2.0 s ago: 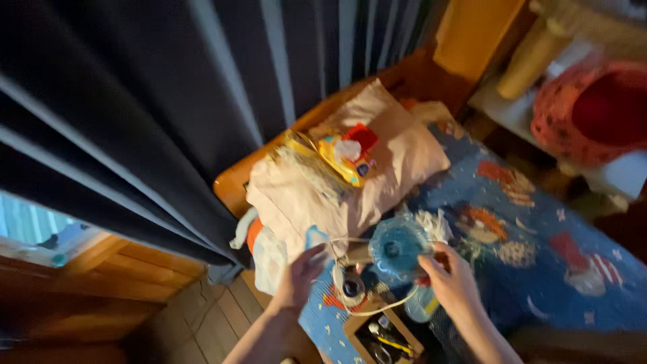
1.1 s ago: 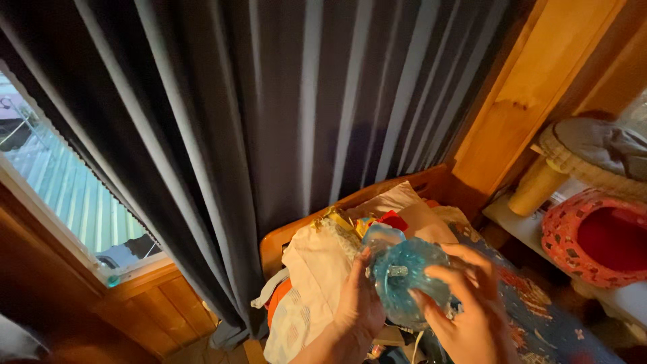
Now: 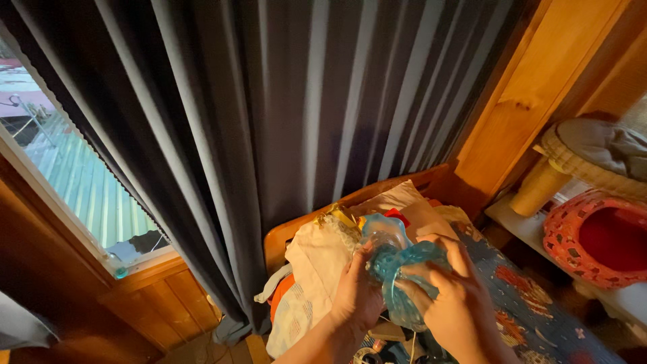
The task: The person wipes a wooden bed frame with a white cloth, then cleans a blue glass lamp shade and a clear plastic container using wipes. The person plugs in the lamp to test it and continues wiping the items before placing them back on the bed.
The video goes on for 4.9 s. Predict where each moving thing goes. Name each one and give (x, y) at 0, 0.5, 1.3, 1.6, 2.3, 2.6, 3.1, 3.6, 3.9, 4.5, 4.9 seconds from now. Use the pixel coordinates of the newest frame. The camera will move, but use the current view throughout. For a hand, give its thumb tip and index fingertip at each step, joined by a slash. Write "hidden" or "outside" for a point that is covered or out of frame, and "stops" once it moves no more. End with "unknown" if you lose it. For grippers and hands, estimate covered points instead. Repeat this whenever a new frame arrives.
blue glass lamp: (404, 276) (405, 287) (403, 291) (392, 268) (239, 279) (222, 355) outside outside outside (150, 351) (163, 337)
blue scalloped glass dish: (384, 234) (392, 230) (397, 224) (379, 226) (285, 254) (265, 308) outside outside outside (164, 317) (172, 309)
white power plug with cord: hidden hidden hidden hidden hidden hidden hidden (393, 319) (224, 284) (256, 245) (239, 256)
left hand: (362, 248)/(379, 242) (370, 249)/(386, 243) (365, 249)/(389, 240) (357, 244)/(387, 239) (272, 258)/(303, 241) (244, 312)/(274, 292) outside outside outside (139, 335)/(157, 325) (152, 324)/(168, 315)
right hand: (400, 284)/(411, 269) (404, 298)/(419, 284) (405, 306)/(413, 294) (469, 276)/(470, 250) outside/(386, 360) (408, 343)/(409, 338) (417, 347)/(423, 346) (381, 329)/(396, 321) (212, 293)/(217, 284) (249, 251)/(251, 246) (235, 261)/(236, 259)

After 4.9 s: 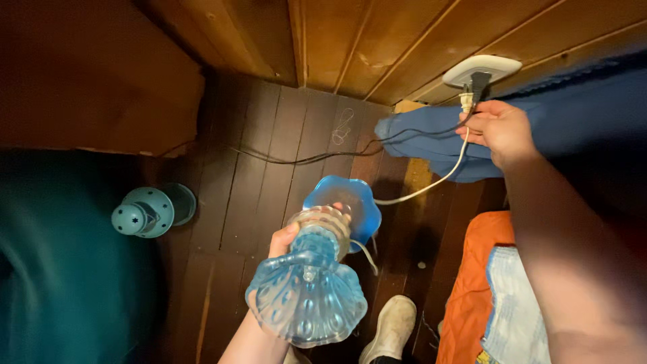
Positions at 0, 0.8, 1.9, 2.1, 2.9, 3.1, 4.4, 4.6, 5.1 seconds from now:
blue glass lamp: (310, 278) (291, 286) (276, 260) (276, 264) (325, 310) (327, 287) (326, 273) (323, 267) (321, 261)
blue scalloped glass dish: (343, 207) (317, 220) (297, 220) (299, 222) (347, 257) (343, 242) (332, 227) (330, 221) (327, 218)
white power plug with cord: (466, 102) (458, 88) (492, 82) stops
left hand: (292, 222)/(326, 210) (271, 238)/(311, 220) (259, 237)/(284, 225) (260, 236)/(284, 226) (316, 276)/(334, 272) (314, 258)/(329, 254) (311, 235)/(327, 228) (306, 231)/(322, 225) (301, 229)/(318, 222)
right hand: (465, 117)/(465, 111) (454, 95)/(455, 95) (358, 194)/(364, 180) (361, 197)/(368, 186) (425, 274)/(431, 258) (423, 265)/(427, 252) (431, 242)/(424, 226) (428, 237)/(423, 222) (427, 234)/(419, 216)

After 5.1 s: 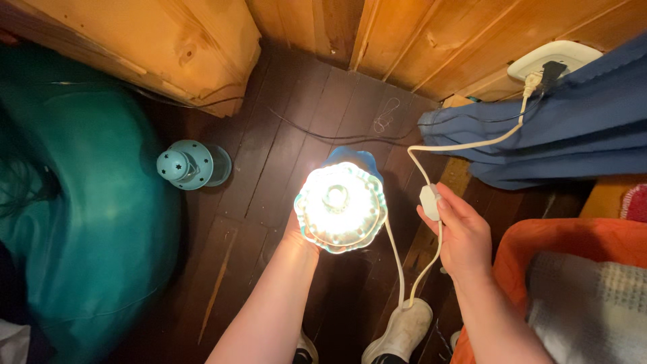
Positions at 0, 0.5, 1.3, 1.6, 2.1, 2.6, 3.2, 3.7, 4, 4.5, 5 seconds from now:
blue glass lamp: (340, 206) (348, 204) (344, 193) (349, 204) outside hidden hidden hidden hidden hidden hidden
blue scalloped glass dish: (351, 168) (358, 166) (359, 157) (364, 163) outside hidden outside outside stops
white power plug with cord: (532, 82) (532, 82) (522, 82) (481, 180) (508, 337) hidden hidden hidden hidden hidden hidden
left hand: (326, 172)/(342, 168) (334, 172)/(344, 170) (322, 165)/(338, 166) (330, 173)/(344, 172) outside unknown
right hand: (443, 201)/(437, 187) (449, 201)/(439, 188) (519, 87)/(511, 89) (476, 190)/(472, 194) outside outside outside outside outside unknown

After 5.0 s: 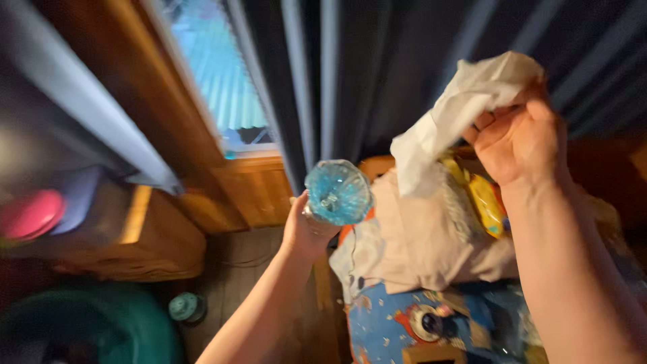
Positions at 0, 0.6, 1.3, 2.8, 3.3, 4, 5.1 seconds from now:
blue glass lamp: (336, 196) (292, 202) (371, 241) (395, 222) (373, 208) (329, 197) (331, 186)
white wet wipe: (460, 109) (353, 144) (444, 165) (529, 205) (421, 172) (336, 202) (377, 170)
left hand: (307, 192)/(329, 186) (256, 205)/(280, 194) (386, 194)/(412, 205) (369, 206)/(393, 203) (344, 198)/(362, 197) (295, 178)/(315, 181) (296, 175)/(292, 157)
right hand: (542, 72)/(509, 70) (443, 73)/(411, 52) (458, 117)/(438, 128) (534, 188)/(541, 175) (410, 213)/(398, 198) (373, 224)/(337, 212) (385, 172)/(374, 158)

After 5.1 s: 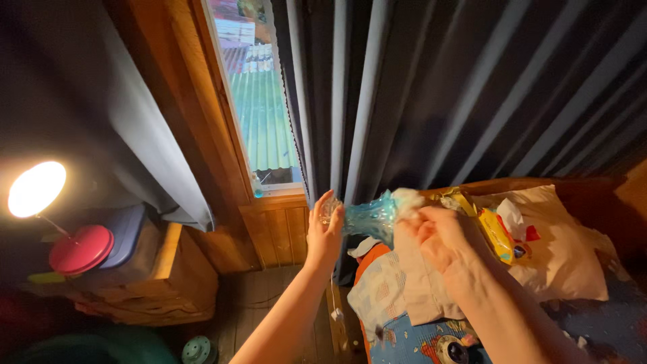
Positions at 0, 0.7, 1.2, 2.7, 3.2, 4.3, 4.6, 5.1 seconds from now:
blue glass lamp: (366, 217) (372, 222) (380, 209) (361, 190) (365, 194) (357, 200) (363, 211) (361, 188)
white wet wipe: (407, 203) (379, 194) (367, 227) (368, 222) (385, 224) (383, 231) (401, 228) (357, 238)
left hand: (339, 209)/(332, 195) (350, 212)/(354, 215) (349, 222)/(379, 221) (328, 207)/(369, 212) (334, 205)/(369, 199) (352, 199)/(384, 203) (356, 199)/(397, 212) (330, 203)/(372, 202)
right hand: (412, 206)/(401, 195) (385, 231)/(372, 209) (388, 251)/(368, 237) (375, 256)/(355, 235) (393, 236)/(381, 226) (397, 253)/(399, 240) (406, 240)/(404, 228) (371, 269)/(355, 254)

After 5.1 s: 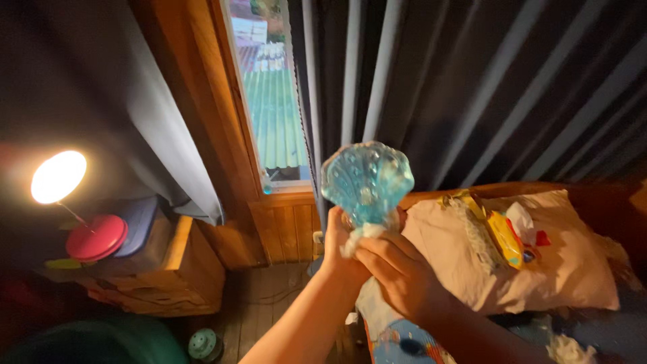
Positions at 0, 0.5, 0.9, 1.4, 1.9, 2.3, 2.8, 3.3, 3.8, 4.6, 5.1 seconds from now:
blue glass lamp: (368, 189) (357, 202) (367, 225) (395, 255) (408, 265) (421, 269) (394, 244) (360, 188) (369, 181) (429, 197) (485, 217)
white wet wipe: (363, 238) (363, 226) (364, 218) (364, 208) (368, 221) (356, 237) (365, 195) (388, 207) (366, 211) (478, 157) (547, 193)
left hand: (337, 203)/(379, 203) (378, 217)/(392, 196) (332, 199)/(361, 199) (354, 204)/(379, 216) (357, 214)/(381, 218) (369, 217)/(385, 219) (352, 208)/(374, 213) (322, 201)/(357, 191) (336, 191)/(374, 195) (397, 197)/(417, 205) (475, 220)/(451, 202)
right hand: (376, 268)/(361, 254) (405, 235)/(397, 225) (398, 239)/(390, 222) (381, 225)/(373, 220) (387, 236)/(377, 236) (379, 253)/(377, 255) (378, 218)/(372, 222) (407, 232)/(395, 218) (381, 229)/(368, 217) (450, 198)/(452, 186) (518, 228)/(517, 213)

